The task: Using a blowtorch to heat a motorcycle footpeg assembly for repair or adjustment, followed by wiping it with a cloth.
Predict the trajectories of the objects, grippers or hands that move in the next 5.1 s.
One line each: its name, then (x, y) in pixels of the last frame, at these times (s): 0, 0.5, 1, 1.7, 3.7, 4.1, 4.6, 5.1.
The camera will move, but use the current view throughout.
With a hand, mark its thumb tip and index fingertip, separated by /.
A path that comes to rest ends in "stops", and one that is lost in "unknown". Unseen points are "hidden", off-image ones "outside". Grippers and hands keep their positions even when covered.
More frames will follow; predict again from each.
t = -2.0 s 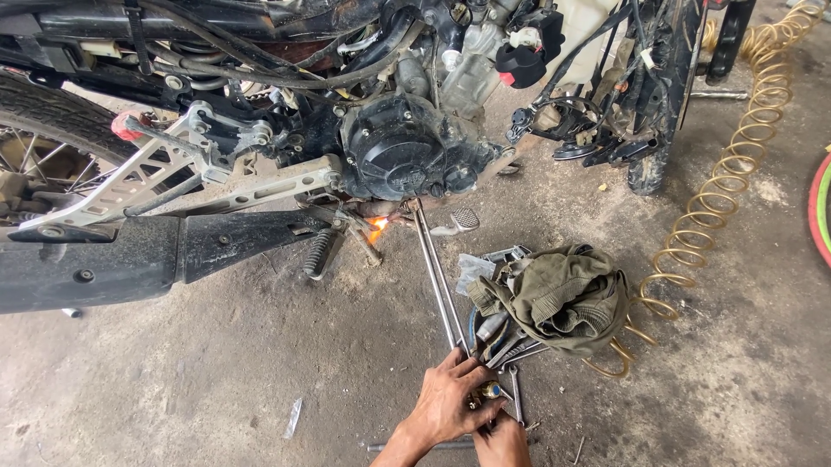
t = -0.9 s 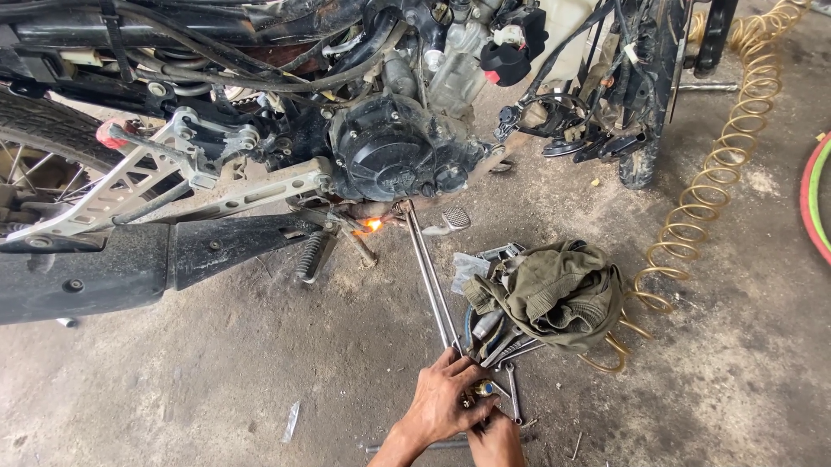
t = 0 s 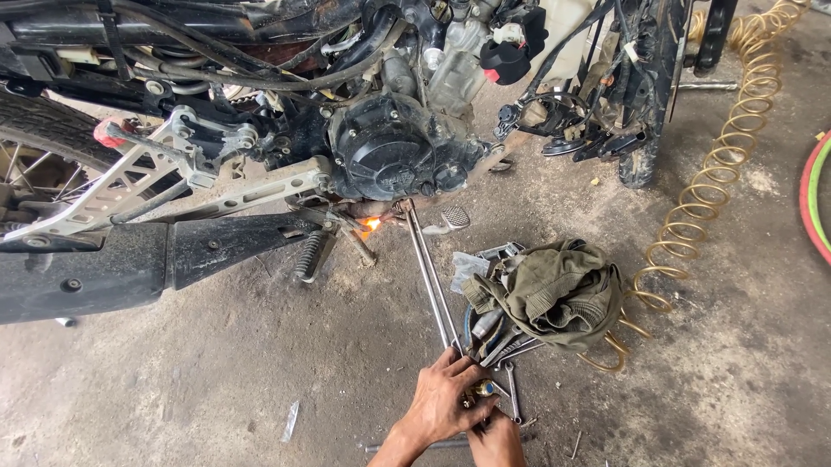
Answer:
right hand: (468, 423)/(471, 421) (468, 425)/(472, 417) (467, 425)/(471, 425) (467, 426)/(470, 425) (465, 420)/(468, 403) (468, 425)/(473, 416) stops

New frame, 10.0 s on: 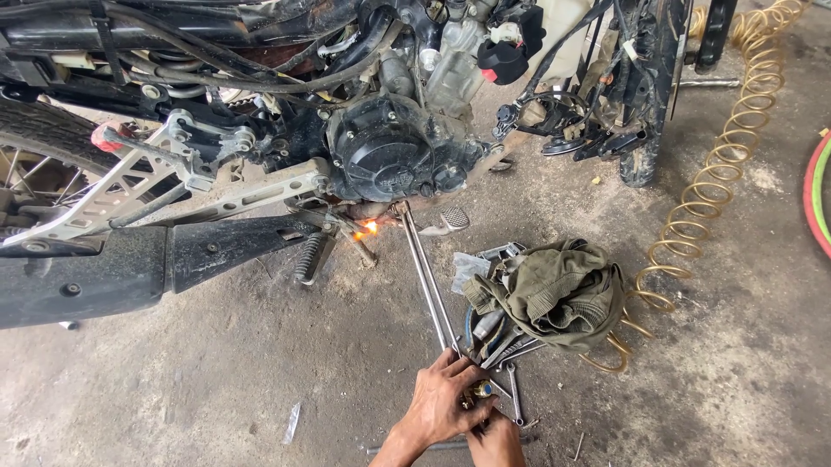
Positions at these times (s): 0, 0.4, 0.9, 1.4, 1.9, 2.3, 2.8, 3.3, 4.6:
left hand: (491, 399)/(485, 380) (460, 376)/(446, 352) (303, 246)/(313, 264) (310, 248)/(312, 270) (309, 249)/(312, 271) (308, 250)/(313, 271) (309, 252)/(315, 274) stops
right hand: (469, 425)/(473, 424) (461, 415)/(471, 417) (456, 408)/(466, 414) (459, 408)/(470, 415) (455, 410)/(470, 422) (458, 408)/(475, 425) (454, 410)/(468, 423) (452, 410)/(466, 426) (446, 411)/(459, 401)

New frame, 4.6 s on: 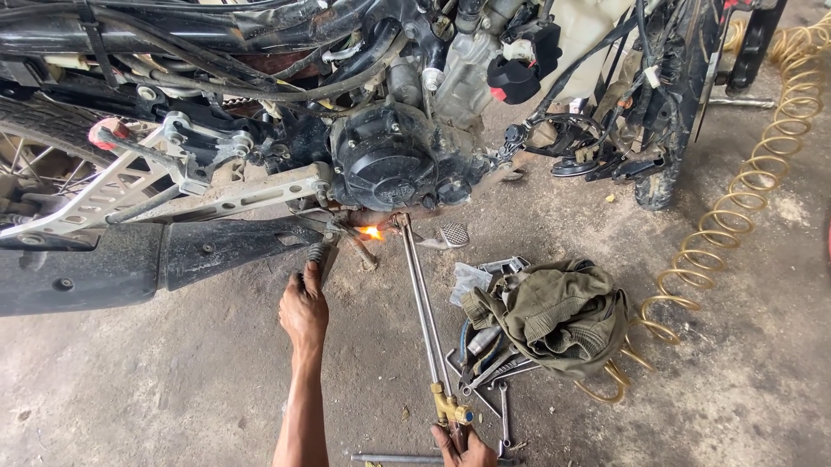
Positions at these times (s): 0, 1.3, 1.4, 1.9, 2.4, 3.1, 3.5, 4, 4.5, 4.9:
long gas torch with brass valves: (432, 345) (438, 341) (437, 339) (440, 344) (452, 332) stops
left hand: (310, 265)/(313, 284) (328, 258)/(342, 273) (333, 264)/(342, 273) (339, 273)/(329, 274) (336, 273)/(326, 274) (340, 273)/(336, 275) (345, 275)/(340, 276) stops
right hand: (434, 429)/(449, 420) (440, 425)/(453, 435) (439, 423)/(450, 434) (445, 424)/(456, 449) (464, 414)/(479, 437) (468, 411)/(486, 436) (469, 412)/(488, 434) (467, 412)/(481, 431) (469, 412)/(489, 437) (468, 414)/(487, 438)

